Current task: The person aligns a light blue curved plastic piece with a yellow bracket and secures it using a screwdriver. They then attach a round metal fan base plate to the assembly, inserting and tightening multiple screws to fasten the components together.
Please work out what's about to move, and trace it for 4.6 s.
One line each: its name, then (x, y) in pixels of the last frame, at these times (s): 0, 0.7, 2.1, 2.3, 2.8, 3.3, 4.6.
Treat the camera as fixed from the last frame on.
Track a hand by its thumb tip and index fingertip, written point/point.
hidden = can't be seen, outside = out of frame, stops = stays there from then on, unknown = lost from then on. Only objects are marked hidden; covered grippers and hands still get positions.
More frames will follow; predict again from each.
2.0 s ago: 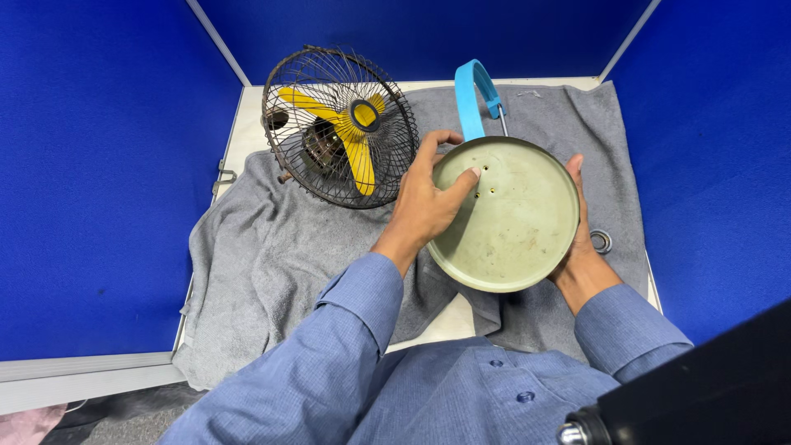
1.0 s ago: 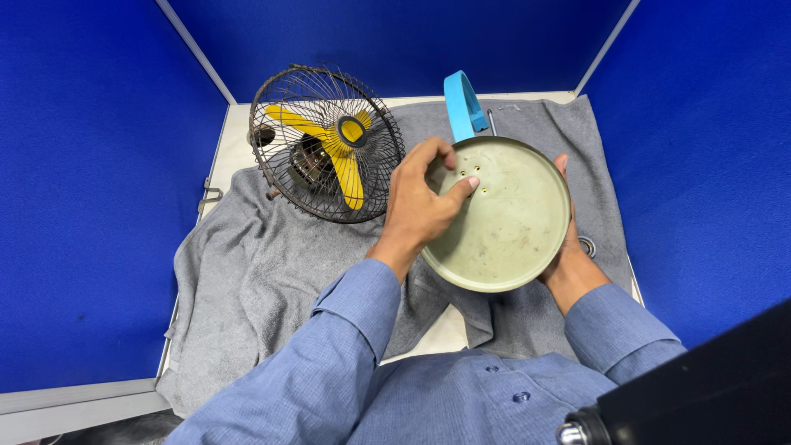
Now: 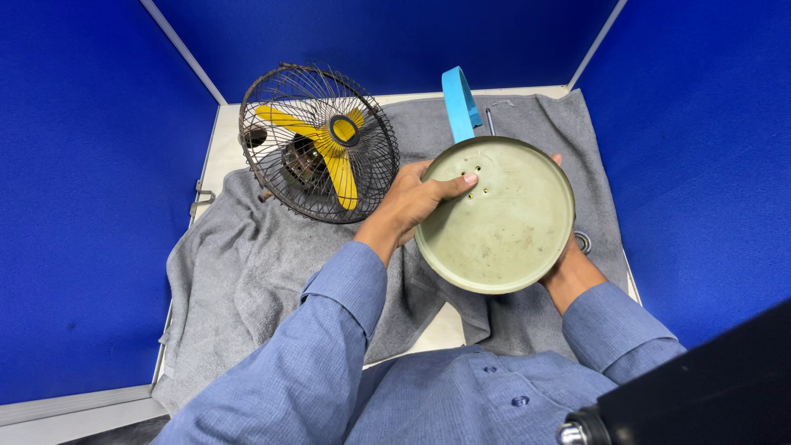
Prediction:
round pale green metal base plate: (494, 215) (495, 218) (475, 248) (475, 252) (475, 246) (476, 239) (466, 240)
light blue curved arm with yellow bracket: (455, 99) (456, 102) (465, 117) (467, 118) (464, 114) (466, 112) (477, 109)
black-handled screwdriver: (489, 122) (489, 122) (545, 170) (547, 161) (550, 157) (565, 132) (502, 177)
left hand: (473, 181)/(462, 173) (472, 184)/(464, 179) (466, 211)/(464, 192) (466, 217)/(464, 196) (465, 210)/(464, 191) (467, 203)/(466, 187) (468, 210)/(460, 189)
right hand: (557, 158)/(492, 165) (532, 156)/(487, 160) (523, 199)/(535, 203) (528, 186)/(538, 182) (543, 178)/(548, 182) (540, 149)/(537, 152) (481, 205)/(481, 200)

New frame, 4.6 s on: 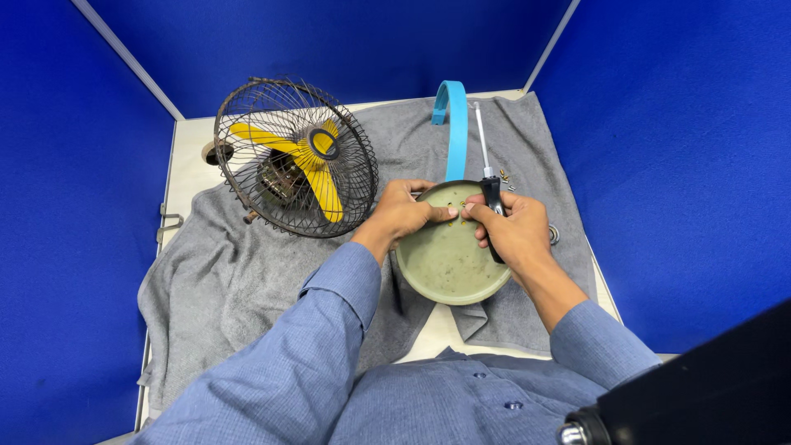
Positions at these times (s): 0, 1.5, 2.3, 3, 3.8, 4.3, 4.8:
round pale green metal base plate: (454, 244) (450, 235) (443, 204) (431, 200) stops
light blue curved arm with yellow bracket: (457, 120) (455, 115) (398, 82) (353, 90) stops
black-handled screwdriver: (489, 182) (501, 201) (481, 213) (484, 200) (492, 191) (489, 186) (484, 189)
small dark screw: hidden (459, 197) (437, 169) (417, 170) stops
left hand: (455, 215)/(445, 195) (452, 203)/(442, 189) (431, 178)/(414, 159) (414, 176)/(390, 165) (416, 178)/(388, 162) stops
right hand: (468, 209)/(466, 205) (488, 228)/(489, 212) (476, 237)/(493, 219) (502, 223)/(500, 195) (514, 210)/(511, 181) (509, 208)/(500, 177) (510, 191)/(506, 195)

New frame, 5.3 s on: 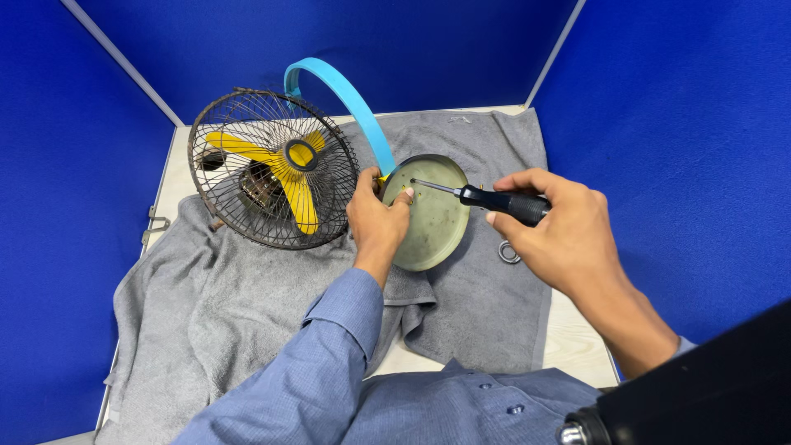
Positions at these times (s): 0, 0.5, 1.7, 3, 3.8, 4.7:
light blue curved arm with yellow bracket: (349, 95) (342, 100) (329, 105) (333, 99) (347, 100) (329, 92)
small dark screw: (413, 180) (408, 178) (395, 176) (414, 167) (405, 175) (409, 176)
right hand: (497, 217)/(505, 191) (490, 207)/(518, 178) (490, 224)/(499, 191) (534, 180)/(514, 235) (499, 213)/(506, 231) (503, 227)/(524, 211)

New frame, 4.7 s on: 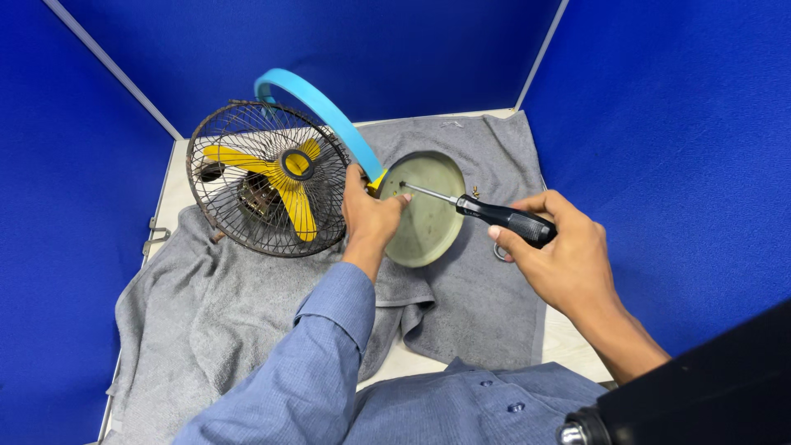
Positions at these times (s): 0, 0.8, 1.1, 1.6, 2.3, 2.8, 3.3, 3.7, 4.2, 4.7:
round pale green metal base plate: (423, 209) (426, 201) (421, 211) (421, 213) (421, 219) (423, 222) (422, 224) stops
light blue curved arm with yellow bracket: (321, 105) (299, 97) (295, 121) (299, 123) (297, 128) (298, 129) (296, 133) (292, 134) (294, 142) (289, 148)
black-handled screwdriver: (471, 206) (475, 226) (474, 227) (473, 230) (472, 240) (474, 243) (467, 250) (467, 246) (467, 240) (459, 250)
small dark screw: (403, 184) (410, 187) (404, 196) (404, 198) (407, 206) (409, 208) (407, 211) (405, 210) stops
left hand: (409, 196)/(375, 175) (412, 190)/(362, 153) (407, 197)/(361, 167) (407, 201)/(361, 169) (405, 208)/(374, 188) (407, 210)/(372, 186) (405, 214)/(381, 191) (403, 210)/(377, 190) stops
right hand: (496, 231)/(516, 215) (519, 233)/(506, 256) (505, 258)/(515, 238) (489, 257)/(506, 239) (492, 271)/(503, 253) (498, 267)/(500, 266) (499, 249)/(487, 286) (485, 280)/(494, 258) (485, 269)/(496, 245) (495, 246)/(474, 284)

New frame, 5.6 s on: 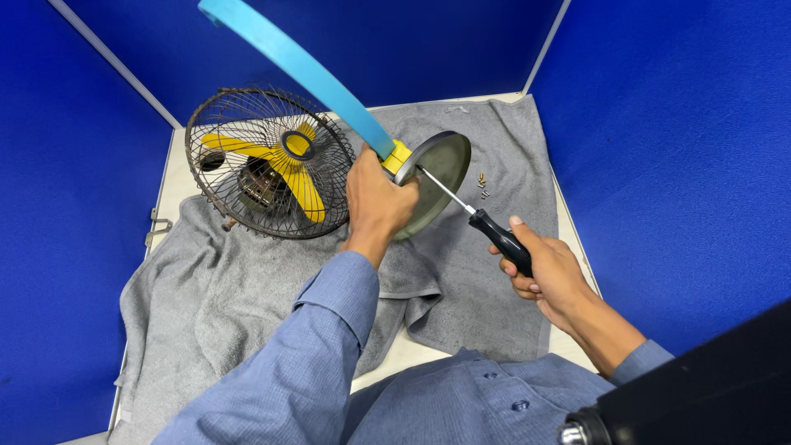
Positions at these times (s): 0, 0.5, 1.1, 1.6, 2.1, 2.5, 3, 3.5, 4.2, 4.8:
round pale green metal base plate: (433, 184) (427, 197) (424, 211) (431, 204) (439, 199) (440, 198) (450, 209) (450, 208) (444, 196) (440, 208)
light blue curved arm with yellow bracket: (305, 69) (317, 79) (323, 90) (321, 91) (319, 100) (312, 99) (405, 73) (375, 79) (355, 82) (354, 99)
black-handled screwdriver: (480, 219) (479, 215) (475, 222) (477, 227) (520, 200) (524, 200) (518, 205) (513, 216) (520, 209) (507, 225)
small dark screw: (419, 168) (414, 174) (410, 184) (415, 182) (420, 172) (416, 171) (432, 181) (430, 171) (428, 159) (425, 173)
left hand: (416, 176)/(388, 151) (410, 187)/(378, 170) (411, 198)/(383, 177) (417, 195)/(388, 178) (419, 183)/(390, 147) (401, 156)/(393, 145) (431, 164)/(423, 162) (433, 172)/(409, 151) (411, 165)/(406, 149) (407, 177)/(402, 160)
right hand: (515, 224)/(494, 255) (499, 237)/(501, 234) (494, 264)/(497, 245) (516, 228)/(498, 259) (483, 234)/(498, 236) (483, 232)/(496, 231) (482, 232)/(491, 233) (480, 242)/(487, 244) (477, 236)/(492, 237) (472, 241)/(479, 247)

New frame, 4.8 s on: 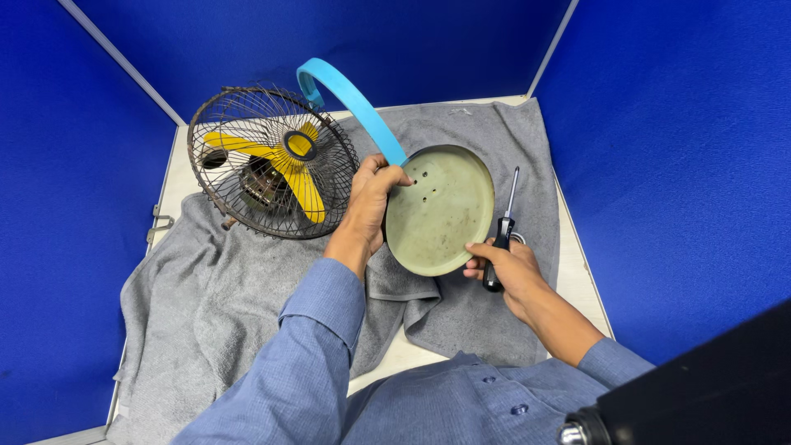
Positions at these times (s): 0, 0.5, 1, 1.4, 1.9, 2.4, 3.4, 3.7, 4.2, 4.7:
round pale green metal base plate: (439, 210) (436, 223) stops
light blue curved arm with yellow bracket: (353, 100) (356, 116) (361, 120) stops
black-handled screwdriver: (506, 227) (523, 197) (506, 188) (499, 186) (511, 176) (519, 152) (518, 191) (516, 174) (504, 175) (511, 169)
small dark screw: (424, 174) (420, 188) stops
left hand: (405, 179)/(401, 162) (400, 196)/(398, 176) (419, 221)/(399, 179) (415, 222)/(396, 181) (413, 219)/(393, 177) (412, 216)/(396, 185) (409, 215)/(391, 185) (411, 214)/(395, 186) stops
right hand: (471, 244)/(478, 249) (502, 211)/(502, 210) (495, 199)/(501, 199) (486, 192)/(497, 193) (492, 193)/(497, 189) (489, 173)/(493, 163) (503, 209)/(504, 207) (501, 193)/(504, 189) (493, 191)/(497, 188) (499, 177)/(500, 184)

